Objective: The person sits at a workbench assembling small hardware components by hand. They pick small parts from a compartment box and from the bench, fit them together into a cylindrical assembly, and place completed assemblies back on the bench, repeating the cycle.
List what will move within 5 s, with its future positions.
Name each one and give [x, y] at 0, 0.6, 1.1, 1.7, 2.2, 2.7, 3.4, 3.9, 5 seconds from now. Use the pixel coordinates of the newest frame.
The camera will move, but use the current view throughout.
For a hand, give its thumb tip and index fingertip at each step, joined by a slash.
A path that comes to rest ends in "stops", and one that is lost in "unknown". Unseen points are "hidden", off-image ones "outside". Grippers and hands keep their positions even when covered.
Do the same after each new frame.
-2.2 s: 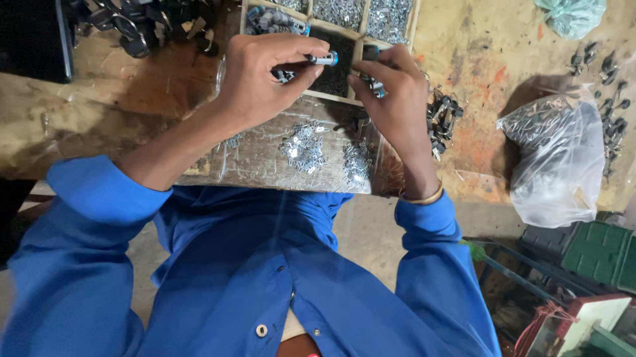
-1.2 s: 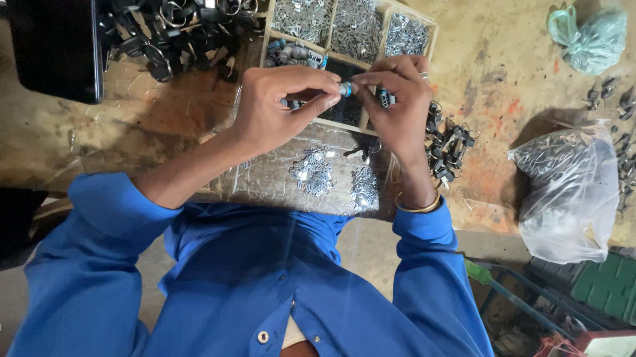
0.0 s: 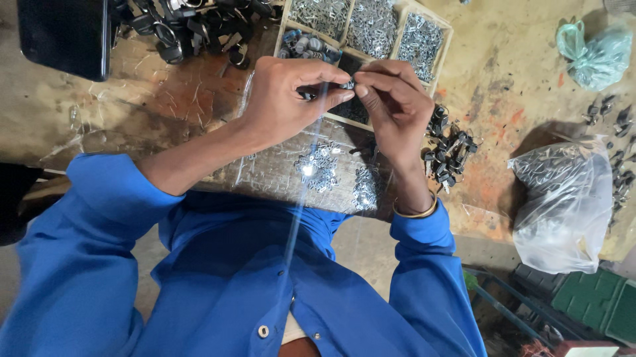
right hand: [358, 91]/[361, 78] [360, 86]/[356, 75] [361, 88]/[363, 80] [361, 91]/[364, 82] [356, 94]/[357, 87] [370, 87]/[372, 71] [343, 97]/[346, 83] [368, 79]/[372, 73] [361, 91]/[365, 83]

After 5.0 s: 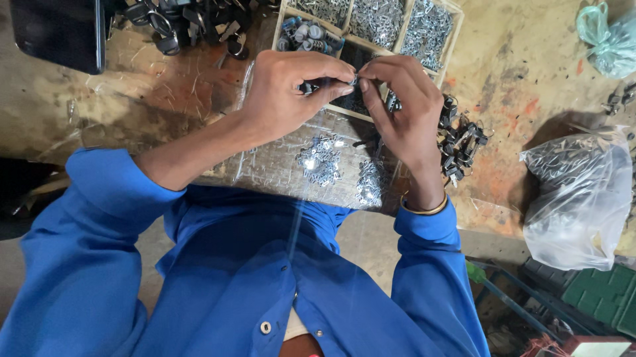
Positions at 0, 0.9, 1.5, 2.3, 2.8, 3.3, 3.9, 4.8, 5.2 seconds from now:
grey lock cylinder with blue cap: [355, 81] [358, 81] [360, 80] [363, 89] [359, 89] [359, 83] [360, 81] [313, 134] [287, 197]
left hand: [349, 89]/[350, 74] [349, 89]/[348, 76] [347, 88]/[348, 75] [345, 89]/[347, 81] [346, 88]/[348, 79] [347, 88]/[347, 75] [350, 88]/[349, 75] [301, 139]/[296, 124] [280, 203]/[277, 189]
right hand: [365, 81]/[368, 73] [369, 81]/[367, 71] [376, 76]/[381, 63] [379, 81]/[385, 74] [368, 89]/[366, 78] [376, 83]/[376, 74] [392, 79]/[395, 61] [326, 203]/[340, 190] [318, 208]/[330, 192]

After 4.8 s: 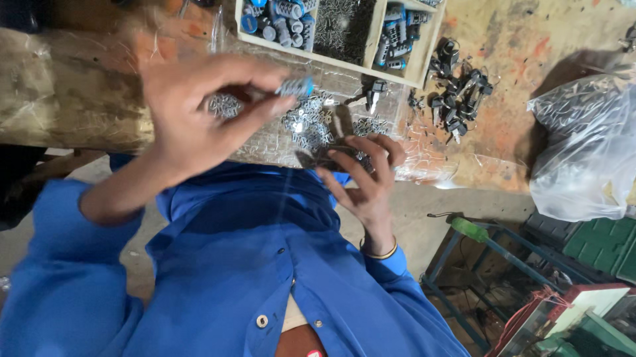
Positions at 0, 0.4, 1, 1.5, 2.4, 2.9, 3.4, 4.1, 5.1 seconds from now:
grey lock cylinder with blue cap: [295, 88] [276, 166] [285, 162] [286, 160] [293, 163] [291, 160] [291, 160] [235, 156] [264, 154]
left hand: [282, 94]/[274, 77] [270, 173]/[265, 157] [278, 172]/[275, 157] [283, 168]/[278, 153] [289, 173]/[282, 162] [286, 171]/[279, 158] [291, 169]/[284, 155] [234, 166]/[222, 158] [265, 160]/[256, 148]
right hand: [320, 170]/[334, 154] [312, 177]/[324, 158] [319, 156]/[320, 150] [306, 164]/[304, 154] [346, 151]/[354, 138] [331, 180]/[333, 174] [306, 171]/[308, 165] [253, 151]/[249, 123] [287, 169]/[282, 161]

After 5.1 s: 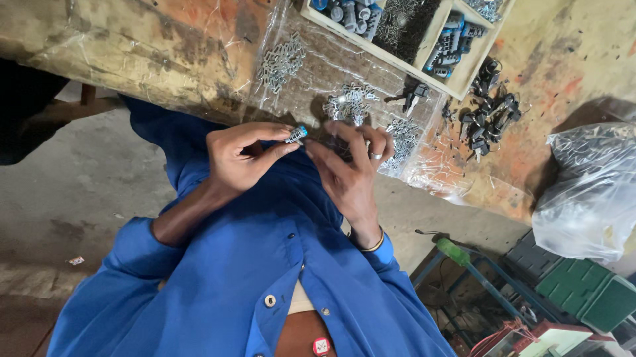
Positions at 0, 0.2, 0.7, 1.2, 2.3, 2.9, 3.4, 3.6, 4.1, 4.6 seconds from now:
grey lock cylinder with blue cap: [296, 135] [301, 136] [307, 140] [300, 138] [297, 133] [302, 134] [259, 114] [277, 123] [302, 132] [307, 145]
left hand: [295, 141]/[290, 127] [299, 145]/[293, 131] [295, 148]/[295, 136] [293, 149]/[288, 135] [292, 144]/[285, 131] [288, 145]/[289, 136] [254, 126]/[244, 116] [272, 134]/[263, 123] [292, 143]/[290, 129] [298, 157]/[295, 147]
right hand: [312, 155]/[311, 146] [324, 150]/[324, 144] [314, 148]/[328, 141] [322, 148]/[329, 134] [317, 145]/[319, 139] [305, 149]/[313, 142] [278, 145]/[289, 113] [299, 159]/[297, 147] [310, 144]/[323, 127] [316, 158]/[318, 148]

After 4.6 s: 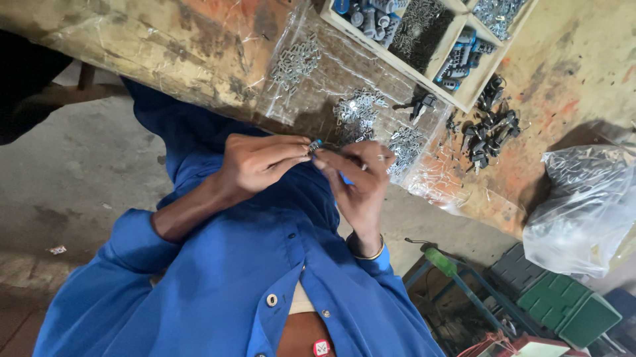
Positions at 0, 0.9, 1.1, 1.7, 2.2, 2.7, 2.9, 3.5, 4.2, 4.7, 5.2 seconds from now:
grey lock cylinder with blue cap: [314, 146] [310, 137] [309, 137] [318, 144] [323, 169] [326, 165] [327, 169] [329, 171] [324, 162] [319, 152] [328, 149]
black-headed key: [422, 104] [422, 104] [422, 104] [422, 104] [422, 104] [422, 104] [422, 104] [422, 104] [422, 104] [434, 125] [407, 182]
left hand: [304, 157]/[303, 147] [303, 148]/[298, 133] [305, 148]/[299, 134] [303, 154]/[304, 146] [313, 172]/[315, 162] [316, 165]/[318, 153] [318, 171]/[321, 161] [322, 171]/[289, 161] [318, 161]/[278, 151] [313, 150]/[276, 146] [321, 145]/[283, 142]
right hand: [322, 159]/[325, 149] [324, 165]/[324, 158] [324, 163]/[326, 153] [312, 158]/[332, 136] [324, 180]/[329, 162] [324, 175]/[333, 157] [326, 178]/[335, 162] [330, 181]/[338, 164] [344, 174]/[347, 154] [416, 114]/[426, 106] [417, 173]/[416, 162]

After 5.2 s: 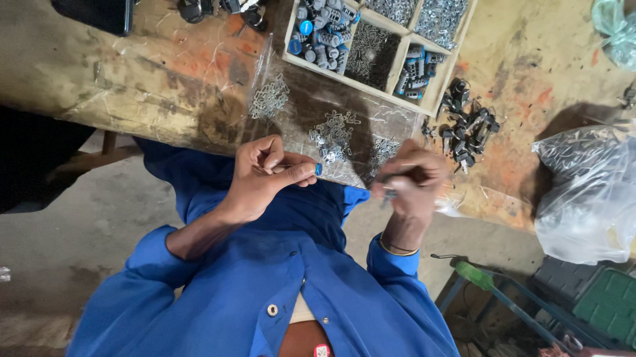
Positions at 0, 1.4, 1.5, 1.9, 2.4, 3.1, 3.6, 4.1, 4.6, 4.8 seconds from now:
grey lock cylinder with blue cap: [313, 170] [461, 86] [459, 87] [459, 87] [459, 87] [459, 87] hidden hidden hidden hidden
black-headed key: [390, 188] [458, 98] [456, 99] [456, 99] [456, 99] [456, 99] hidden hidden hidden hidden
black-headed key: hidden hidden [448, 138] [448, 138] [446, 148] [400, 121] [388, 123] stops
grey lock cylinder with blue cap: hidden hidden hidden hidden [431, 59] [383, 53] [378, 37] [371, 39] [371, 47] [368, 49]
left hand: [304, 167]/[269, 169] [311, 202]/[299, 192] [314, 192]/[305, 182] [361, 127]/[357, 119] [384, 74]/[396, 71] [385, 62]/[388, 44] [371, 48]/[376, 23] [362, 47]/[368, 23] [361, 59]/[366, 34] [362, 59]/[363, 37]
right hand: [395, 179]/[394, 169] [465, 116]/[477, 97] [461, 130]/[479, 110] [451, 147]/[460, 130] [456, 143]/[462, 136] [400, 123]/[411, 118] [384, 71]/[393, 58] [377, 54]/[379, 36] [387, 49]/[392, 45] [384, 50]/[383, 43]

